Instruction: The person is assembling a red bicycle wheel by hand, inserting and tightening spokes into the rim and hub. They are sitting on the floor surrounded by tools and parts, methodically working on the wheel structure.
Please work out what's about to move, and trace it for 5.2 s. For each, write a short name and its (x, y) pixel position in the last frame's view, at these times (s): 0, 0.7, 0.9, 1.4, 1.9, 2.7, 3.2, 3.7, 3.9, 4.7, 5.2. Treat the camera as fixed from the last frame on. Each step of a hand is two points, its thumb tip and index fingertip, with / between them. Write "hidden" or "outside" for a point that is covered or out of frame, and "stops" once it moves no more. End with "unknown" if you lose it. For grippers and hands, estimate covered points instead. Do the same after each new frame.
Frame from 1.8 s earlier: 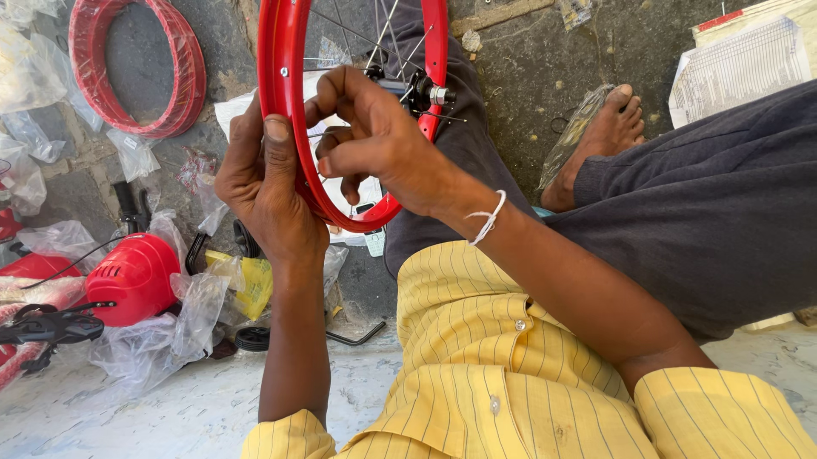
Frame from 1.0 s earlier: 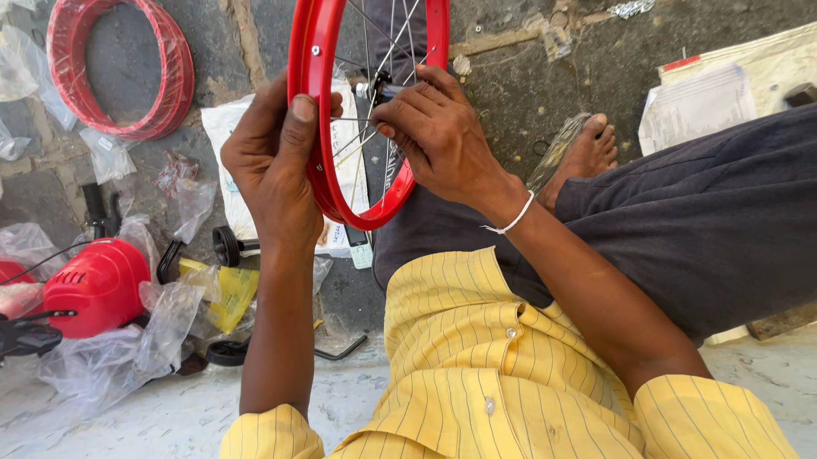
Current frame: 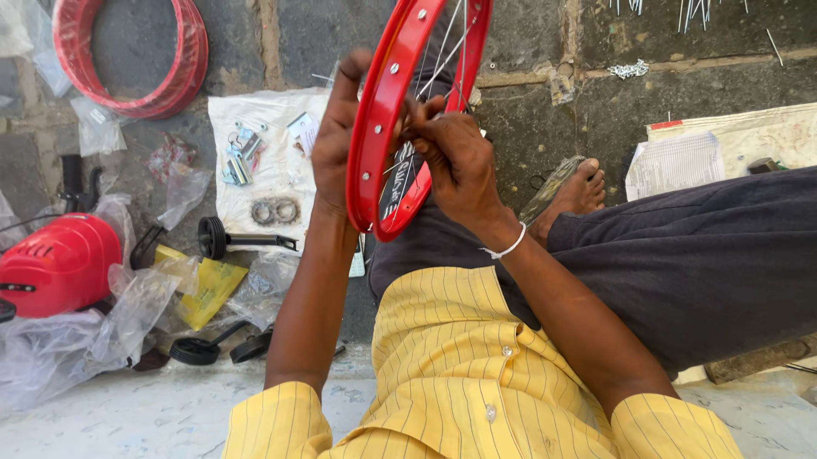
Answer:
red spoked bicycle wheel: (419, 102) (431, 106) (440, 101) (430, 103) (426, 106) (382, 105) (408, 111) (399, 111) (391, 138) (421, 102) (429, 112)
left hand: (390, 131)/(381, 71) (398, 130)/(390, 70) (393, 126)/(388, 74) (377, 107)/(382, 71) (380, 110)/(380, 71) (313, 135)/(316, 95) (338, 175)/(332, 126) (288, 231)/(304, 193) (270, 270)/(293, 238) (365, 123)/(363, 81) (353, 112)/(385, 79)
right hand: (415, 140)/(416, 134) (409, 171)/(431, 160) (409, 177)/(427, 165) (425, 143)/(415, 127) (419, 191)/(404, 173) (424, 188)/(427, 175) (426, 179)/(423, 178) (507, 140)/(498, 130) (482, 136)/(474, 117) (444, 148)/(435, 126) (426, 141)/(415, 131)

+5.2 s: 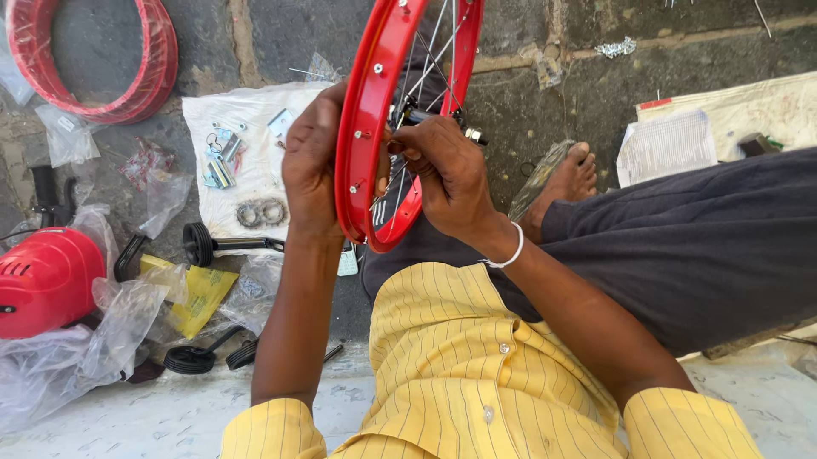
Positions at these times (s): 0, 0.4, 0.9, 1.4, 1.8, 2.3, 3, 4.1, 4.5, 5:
red spoked bicycle wheel: (411, 112) (422, 106) (409, 108) (408, 111) (402, 110) (419, 112) (413, 114) (426, 99) (414, 90) (408, 97)
left hand: (332, 117)/(364, 80) (367, 107)/(384, 66) (352, 126)/(357, 78) (365, 129)/(364, 82) (359, 134)/(355, 64) (335, 123)/(352, 67) (353, 129)/(364, 87) (358, 103)/(379, 73) (437, 198)/(411, 160) (447, 189)/(426, 149)
right hand: (410, 142)/(398, 132) (420, 144)/(411, 138) (399, 149)/(388, 140) (404, 142)/(393, 134) (402, 147)/(394, 136) (406, 143)/(401, 139) (400, 146)/(401, 142) (412, 132)/(419, 111) (411, 129)/(424, 69) (417, 148)/(414, 123)

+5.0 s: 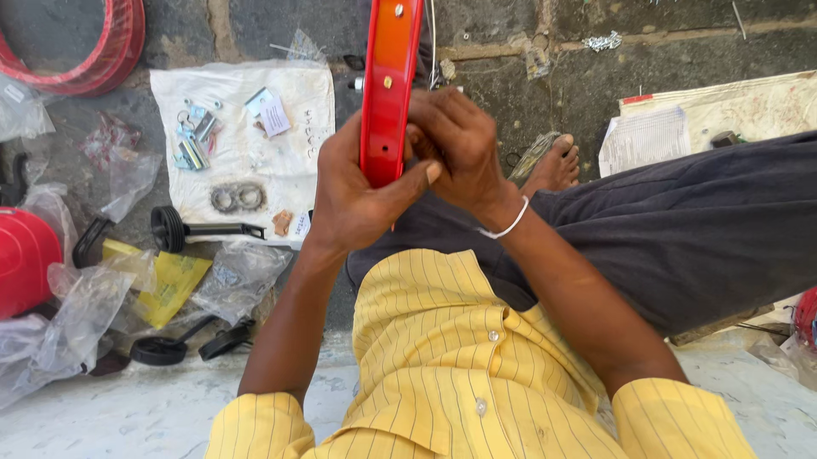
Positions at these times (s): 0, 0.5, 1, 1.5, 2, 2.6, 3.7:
red spoked bicycle wheel: (392, 70) (364, 73) (311, 21) outside (379, 52) (384, 48) (397, 48)
left hand: (433, 168)/(411, 126) (412, 173)/(366, 111) (378, 164)/(324, 100) (442, 107)/(409, 56) (460, 116)/(430, 69) (458, 113)/(438, 67) (475, 129)/(443, 53)
right hand: (401, 125)/(398, 98) (574, 23)/(584, 29) (593, 19)/(599, 12) outside (414, 87)/(373, 30) (421, 88)/(410, 74) (450, 101)/(444, 79)

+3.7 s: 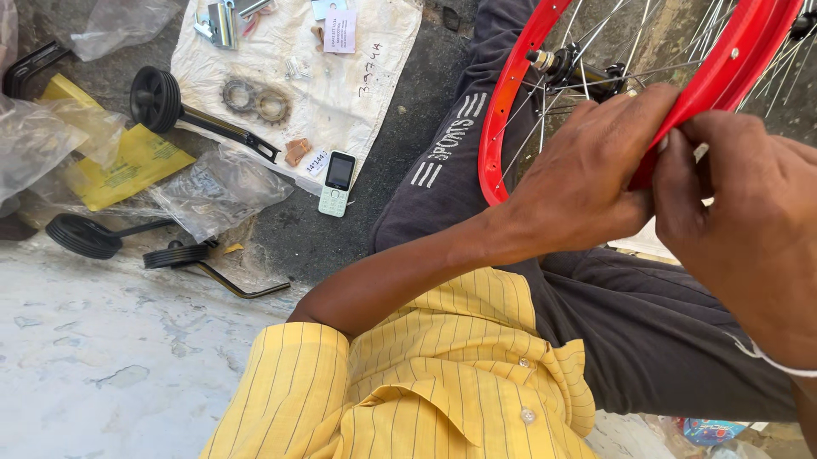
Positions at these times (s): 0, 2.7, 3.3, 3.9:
red spoked bicycle wheel: (625, 70) (551, 57) (558, 68) (563, 65)
left hand: (649, 181)/(683, 103) (493, 18)/outside (481, 60)/(485, 16) (489, 55)/(491, 24)

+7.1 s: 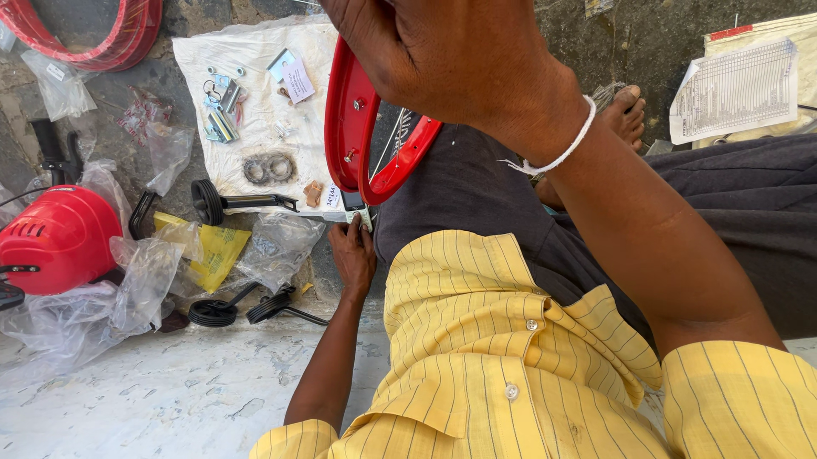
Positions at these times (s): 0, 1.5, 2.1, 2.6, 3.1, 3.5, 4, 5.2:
red spoked bicycle wheel: (389, 96) hidden (400, 33) (381, 6) (385, 10) (373, 4) (367, 1) outside
left hand: (366, 228)/(358, 216) (365, 204)/(322, 120) (424, 146)/(368, 71) (406, 109)/(338, 20) (427, 126)/(375, 45) (417, 108)/(369, 35) (418, 98)/(383, 28) (389, 74)/(350, 28)

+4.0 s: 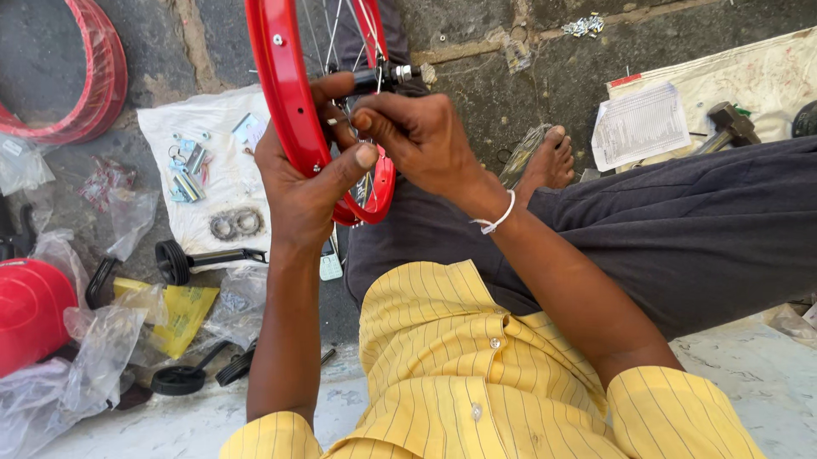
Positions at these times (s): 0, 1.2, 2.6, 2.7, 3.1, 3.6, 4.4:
red spoked bicycle wheel: (325, 79) (303, 20) (369, 80) (369, 82) (341, 62) (354, 93) (355, 89)
left hand: (375, 154)/(341, 98) (348, 135)/(312, 101) (446, 178)/(405, 107) (445, 177)/(406, 109) (398, 155)/(372, 107) (297, 116)/(280, 70) (293, 114)/(281, 72)
right hand: (360, 122)/(360, 122) (590, 40)/(605, 32) (393, 139)/(353, 98) (394, 140)/(353, 103) (409, 139)/(388, 108) (352, 120)/(345, 107) (367, 170)/(343, 147)

